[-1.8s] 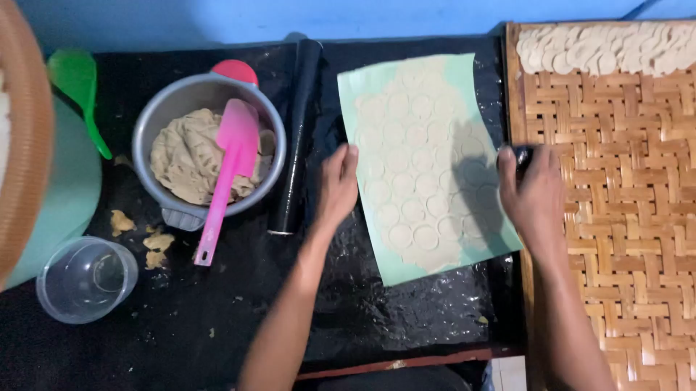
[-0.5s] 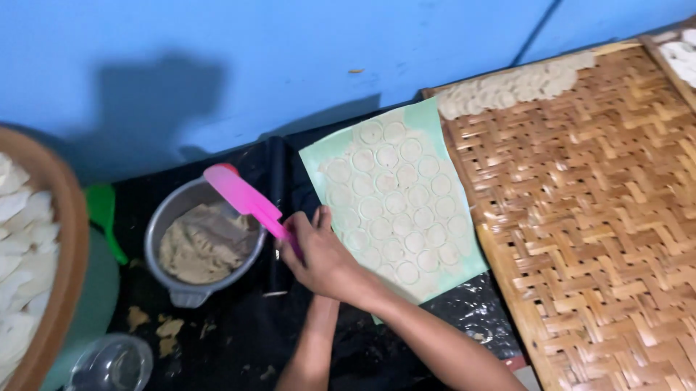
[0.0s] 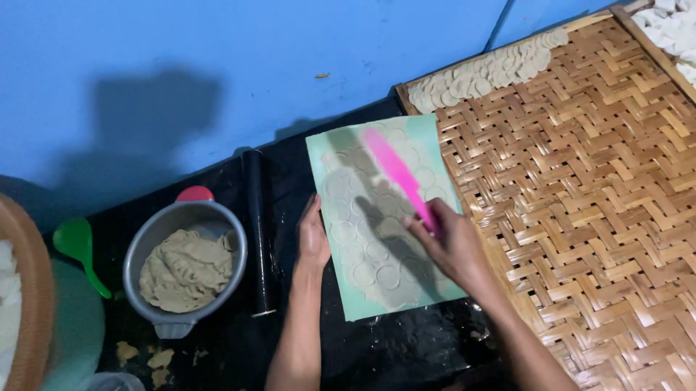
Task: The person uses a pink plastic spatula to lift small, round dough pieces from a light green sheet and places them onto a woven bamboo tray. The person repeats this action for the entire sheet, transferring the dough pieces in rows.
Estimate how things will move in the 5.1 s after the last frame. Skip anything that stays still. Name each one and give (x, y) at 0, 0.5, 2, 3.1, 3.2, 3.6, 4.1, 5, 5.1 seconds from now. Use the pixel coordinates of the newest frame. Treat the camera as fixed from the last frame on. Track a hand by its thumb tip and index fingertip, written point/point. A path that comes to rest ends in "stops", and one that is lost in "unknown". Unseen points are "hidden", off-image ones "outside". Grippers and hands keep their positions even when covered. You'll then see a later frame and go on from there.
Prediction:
pink plastic spatula: (405, 179) (419, 199) (416, 191) (556, 87) (555, 81) (570, 78) (529, 128) (442, 190) (441, 189)
light green sheet with cut dough: (386, 215) (408, 229) (408, 235) (434, 219) (437, 218) (438, 218) (438, 211) stops
round dough piece: hidden (364, 173) (381, 166) (541, 54) (538, 48) (543, 48) (543, 48) hidden hidden
round dough piece: (330, 179) (356, 193) (362, 194) (386, 179) (389, 176) (392, 177) (393, 171) stops
round dough piece: hidden hidden hidden (406, 199) (410, 198) (412, 199) (414, 175) hidden hidden
round dough piece: hidden hidden hidden (407, 220) (411, 220) (414, 220) (413, 196) hidden hidden
round dough piece: hidden hidden hidden (446, 147) (451, 146) (454, 148) (454, 144) (460, 142) (460, 142)
left hand: (315, 197)/(329, 185) (336, 192)/(352, 183) (341, 194)/(353, 185) (367, 180)/(375, 174) (370, 180)/(378, 174) (372, 179)/(382, 172) (368, 175)/(381, 168) (368, 172)/(387, 165) (369, 172)/(387, 165)
right hand: (409, 223)/(426, 226) (442, 230)/(438, 212) (433, 217)/(430, 219) (562, 104)/(565, 105) (561, 97)/(562, 101) (572, 96)/(575, 98) (540, 159)/(544, 149) (461, 217)/(462, 203) (461, 216)/(462, 202)

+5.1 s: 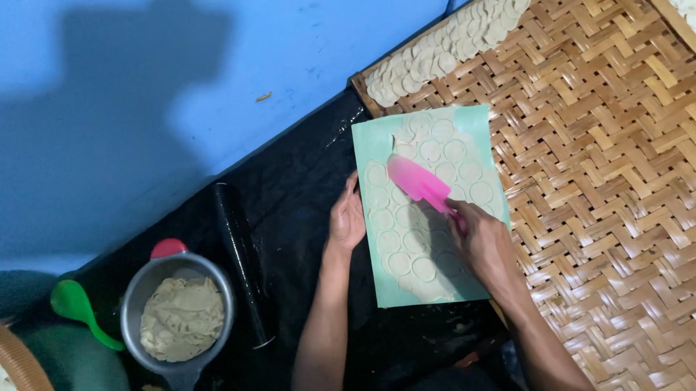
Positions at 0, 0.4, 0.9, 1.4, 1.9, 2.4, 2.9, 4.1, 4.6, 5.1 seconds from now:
pink plastic spatula: (427, 187) (418, 189) (473, 141) (561, 35) (572, 20) (439, 189) (450, 194) (511, 115) (577, 11) (592, 14)
round dough piece: (377, 174) (380, 173) (444, 113) outside outside hidden hidden hidden hidden hidden
round dough piece: hidden hidden (403, 170) (404, 173) (405, 174) (403, 174) (401, 173) (485, 79) hidden hidden
right hand: (451, 218)/(451, 200) (438, 211)/(442, 198) (490, 175)/(486, 172) (563, 59)/(563, 60) (577, 51)/(586, 41) (462, 222)/(463, 204) (466, 225)/(471, 210) (524, 153)/(520, 146) (579, 34)/(578, 35) (600, 18)/(607, 8)

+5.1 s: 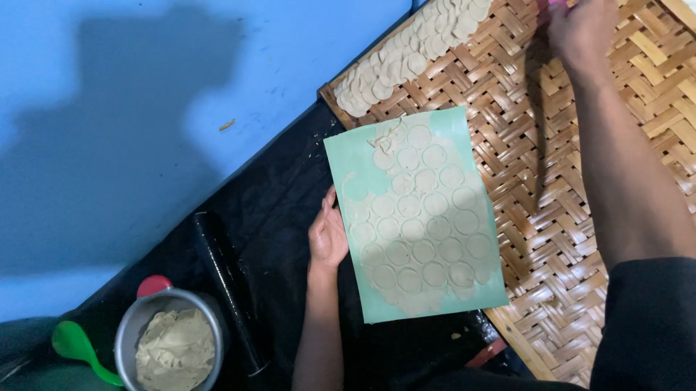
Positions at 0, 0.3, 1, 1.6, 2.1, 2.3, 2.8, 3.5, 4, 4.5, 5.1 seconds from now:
pink plastic spatula: (555, 3) (562, 12) (430, 210) (424, 216) (449, 162) (513, 86) (537, 2) (546, 12) (455, 180) (448, 173) (437, 170)
round dough piece: (383, 205) (382, 207) (381, 202) (386, 202) (410, 135) (484, 52) hidden hidden hidden hidden hidden
round dough piece: (408, 159) (406, 160) (403, 154) (404, 156) (405, 154) (405, 153) (405, 155) (404, 156) (403, 157) (401, 157) (398, 146)
right hand: (563, 6)/outside (575, 32)/(570, 13) (454, 242)/(454, 224) (447, 241)/(449, 225) (476, 201)/(471, 191) (522, 121)/(525, 113) (538, 19)/(540, 17) (560, 45)/(556, 23) (473, 211)/(476, 194) (469, 205)/(470, 192) (461, 202)/(459, 192)

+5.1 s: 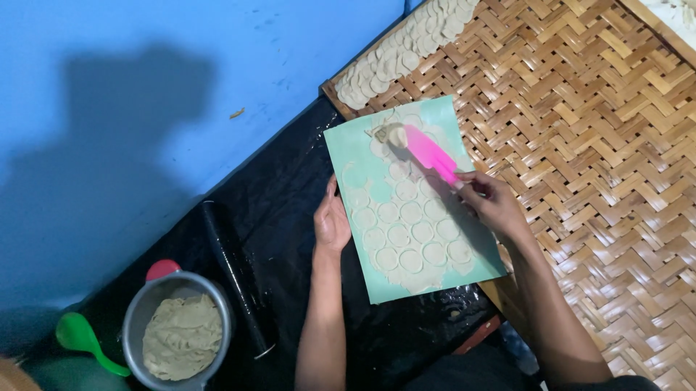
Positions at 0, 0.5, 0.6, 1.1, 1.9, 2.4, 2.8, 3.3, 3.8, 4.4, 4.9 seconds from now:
pink plastic spatula: (435, 159) (530, 17) outside (517, 59) (480, 171) (470, 172) (457, 171) (495, 98) (527, 6) (539, 9) (480, 159)
round dough piece: (397, 137) outside hidden hidden hidden hidden hidden hidden hidden hidden hidden
round dough piece: hidden (427, 142) (427, 144) (430, 144) (426, 149) (425, 152) (424, 148) (470, 67) hidden hidden hidden
right hand: (459, 189)/(456, 180) (534, 46)/(540, 40) (539, 23)/(545, 15) (552, 3)/(551, 5) (494, 199)/(500, 185) (489, 201)/(490, 188) (480, 201)/(480, 191) (507, 136)/(506, 128) (529, 31)/(530, 26) (541, 29)/(554, 11) (499, 189)/(503, 174)

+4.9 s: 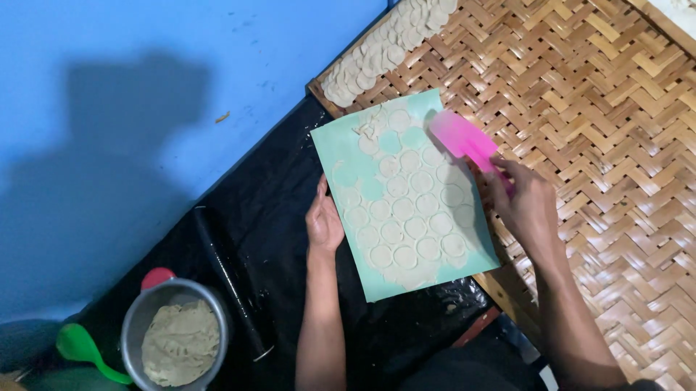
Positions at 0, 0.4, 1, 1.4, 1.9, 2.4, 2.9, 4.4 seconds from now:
pink plastic spatula: (472, 146) (480, 173) (480, 172) (459, 175) (512, 47) outside hidden (488, 199)
round dough piece: (432, 156) (432, 159) (430, 159) (425, 157) (488, 17) hidden hidden hidden
right hand: (492, 175)/(495, 160) (498, 204)/(502, 188) (496, 202)/(502, 190) (486, 203)/(486, 194) (522, 81)/(524, 77) outside outside (508, 231)/(514, 220)

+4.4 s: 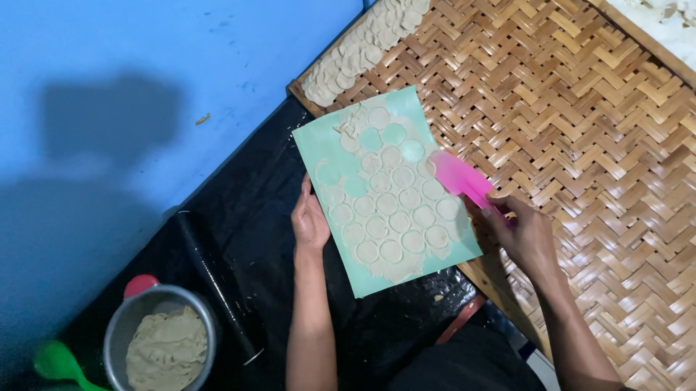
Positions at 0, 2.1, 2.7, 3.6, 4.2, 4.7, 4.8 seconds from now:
pink plastic spatula: (468, 182) hidden (429, 144) (419, 143) (414, 139) stops
right hand: (488, 212)/(493, 201) outside (450, 170)/(451, 158) (439, 168)/(442, 161) (433, 165)/(435, 157) (429, 169)/(431, 164) (431, 169)/(430, 165)

